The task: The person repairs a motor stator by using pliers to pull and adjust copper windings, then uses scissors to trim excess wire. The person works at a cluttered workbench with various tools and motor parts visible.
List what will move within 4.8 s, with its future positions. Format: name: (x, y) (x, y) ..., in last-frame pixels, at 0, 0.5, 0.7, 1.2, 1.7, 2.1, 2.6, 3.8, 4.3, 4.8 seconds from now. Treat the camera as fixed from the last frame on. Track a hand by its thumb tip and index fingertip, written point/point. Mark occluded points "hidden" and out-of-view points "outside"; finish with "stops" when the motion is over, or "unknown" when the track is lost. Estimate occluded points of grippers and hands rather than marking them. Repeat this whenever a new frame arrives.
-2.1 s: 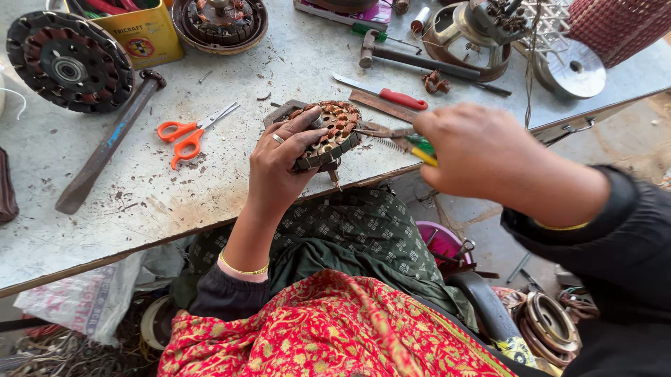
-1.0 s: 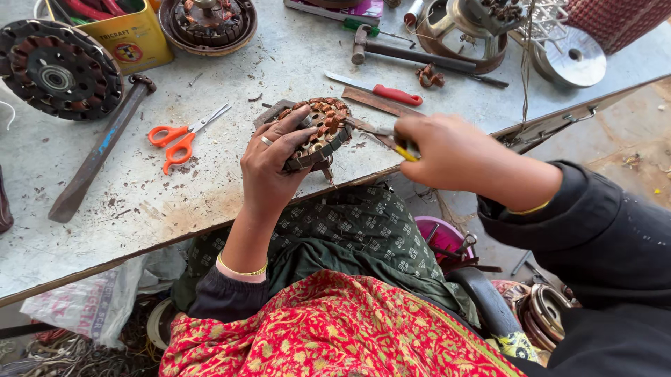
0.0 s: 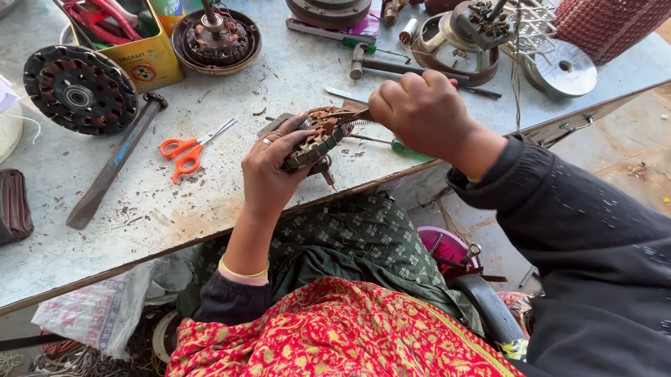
pliers with yellow and red handles: (362, 115) (366, 148) (361, 148) (369, 129) (362, 151) (384, 130) (434, 101) (356, 266) (397, 184) (377, 139)
small copper wire coil: hidden (343, 108) (344, 109) (340, 113) (353, 107) (392, 81) (414, 85) stops
left hand: (319, 155)/(312, 130) (315, 153)/(308, 131) (316, 152)/(309, 131) (316, 150)/(312, 130) (317, 155)/(311, 132) (318, 152)/(312, 130) (317, 153)/(311, 134) (339, 154)/(313, 111) (318, 151)/(310, 128) (320, 161)/(311, 131)
right hand: (387, 100)/(387, 97) (367, 175)/(367, 163) (358, 168)/(359, 157) (379, 134)/(374, 130) (367, 170)/(362, 167) (370, 154)/(372, 139) (441, 115)/(450, 97) (370, 310)/(329, 285) (406, 206)/(402, 151) (400, 163)/(385, 105)

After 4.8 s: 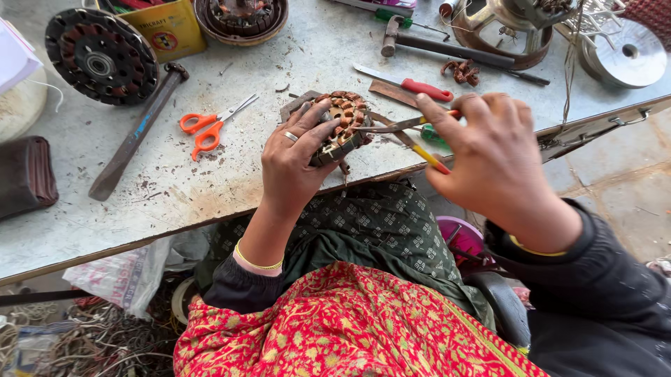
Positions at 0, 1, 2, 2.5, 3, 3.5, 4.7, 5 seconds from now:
pliers with yellow and red handles: (408, 133) (402, 138) (382, 120) (403, 135) (380, 153) stops
small copper wire coil: hidden hidden hidden (358, 102) (373, 102) stops
right hand: (432, 161)/(421, 96) (442, 142)/(420, 102) (428, 131)/(418, 100) (410, 164)/(398, 148) (387, 181)/(370, 174) stops

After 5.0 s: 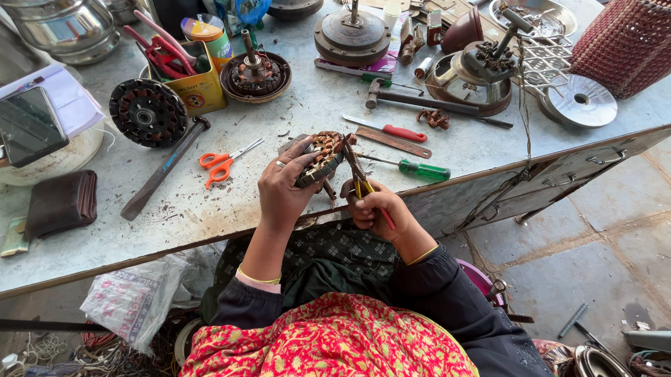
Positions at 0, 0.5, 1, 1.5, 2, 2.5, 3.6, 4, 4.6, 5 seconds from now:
pliers with yellow and red handles: (360, 179) (372, 179) (388, 168) (385, 162) (387, 163) (387, 156) (385, 156) (387, 149) (384, 158) (385, 159)
left hand: (325, 172)/(316, 154) (325, 180)/(314, 158) (323, 181)/(315, 160) (324, 176)/(315, 157) (327, 175)/(317, 158) (326, 173)/(316, 155) (320, 175)/(312, 158) (319, 175)/(312, 151) (326, 190)/(317, 170) (321, 177)/(313, 153)
right hand: (362, 203)/(348, 194) (375, 202)/(361, 192) (388, 194)/(388, 180) (388, 187)/(393, 157) (393, 186)/(395, 156) (399, 178)/(399, 144) (394, 177)/(395, 142) (396, 176)/(404, 146) (398, 182)/(405, 149) (393, 186)/(397, 150)

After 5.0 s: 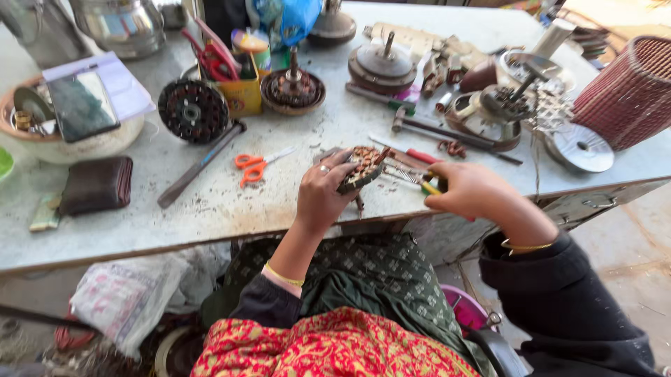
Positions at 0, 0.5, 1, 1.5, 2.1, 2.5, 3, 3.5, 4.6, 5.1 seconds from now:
motor stator with copper windings: (360, 169) (361, 176) (353, 174) (353, 174) (364, 172) (364, 172) (363, 173) (364, 173) (346, 172) (346, 172)
pliers with yellow and red handles: (419, 178) (420, 188) (421, 184) (419, 183) (408, 168) (444, 146) (489, 153) (411, 172) (387, 171) (387, 171)
small copper wire coil: (385, 153) (387, 163) (394, 157) (390, 157) (383, 165) (425, 125) (444, 156) stops
left hand: (356, 189)/(355, 165) (357, 196)/(355, 174) (320, 113)/(317, 82) (359, 155)/(346, 118) (362, 188)/(364, 164) (363, 187)/(362, 161) (363, 189)/(362, 164) (378, 200)/(359, 159) (267, 20)/(267, 30) (271, 11)/(267, 16)
right hand: (427, 203)/(430, 171) (428, 210)/(431, 180) (426, 209)/(429, 182) (425, 203)/(426, 177) (423, 166)/(425, 159) (442, 168)/(447, 149) (507, 167)/(519, 155) (411, 192)/(414, 168) (388, 176)/(399, 160) (384, 183)/(396, 165)

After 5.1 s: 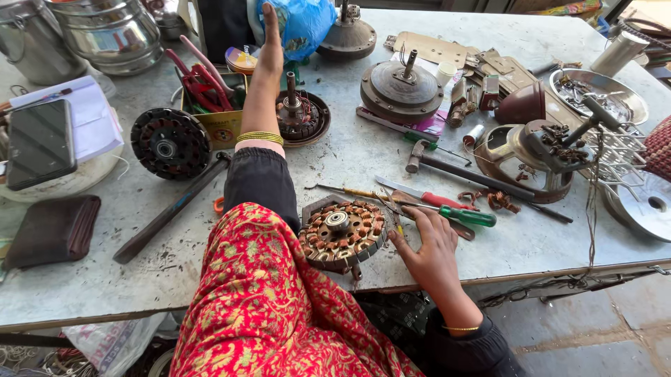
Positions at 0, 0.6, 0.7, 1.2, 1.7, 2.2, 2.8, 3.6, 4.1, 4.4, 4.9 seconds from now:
motor stator with copper windings: (342, 232) (342, 232) (342, 232) (342, 232) (342, 232) (359, 231) (345, 237) (352, 244) (353, 248) (363, 255) (357, 247)
pliers with yellow and red handles: (397, 213) (397, 213) (397, 213) (397, 213) (397, 213) (397, 213) (409, 222) (441, 344) (426, 346) (424, 338) (426, 332)
left hand: (261, 17)/(264, 18) (280, 36)/(278, 30) (282, 34)/(280, 28) (294, 32)/(286, 25) (337, 52)/(314, 29) (377, 255)/(342, 185) (343, 269)/(355, 225) (348, 254)/(344, 234) (356, 255)/(351, 233) (364, 267)/(355, 214) (354, 251)/(351, 225)
right hand: (390, 234)/(407, 209) (388, 224)/(402, 197) (386, 226)/(402, 199) (388, 232)/(405, 204) (391, 232)/(410, 204) (400, 232)/(418, 214) (414, 255)/(434, 218) outside/(434, 349) outside/(424, 345) (432, 375)/(423, 339) (434, 369)/(425, 335)

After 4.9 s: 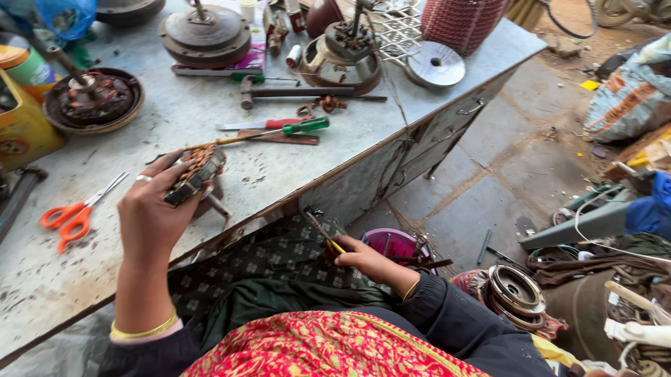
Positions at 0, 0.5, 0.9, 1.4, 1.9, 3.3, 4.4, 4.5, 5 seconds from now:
motor stator with copper windings: (194, 174) (194, 170) (190, 172) (173, 174) stops
pliers with yellow and red handles: (328, 240) (330, 241) (327, 241) (335, 248) (315, 262) (315, 269) (312, 267) stops
left hand: (204, 185)/(188, 161) (206, 179)/(189, 157) (209, 177)/(189, 155) (49, 96)/(22, 68) (86, 37)/(71, 15) (19, 48)/(36, 48) outside/(40, 58) outside/(36, 58) (1, 52)/(25, 56)
right hand: (339, 261)/(328, 242) (339, 263)/(328, 241) (337, 262)/(328, 240) (338, 265)/(330, 239) (325, 281)/(315, 254) stops

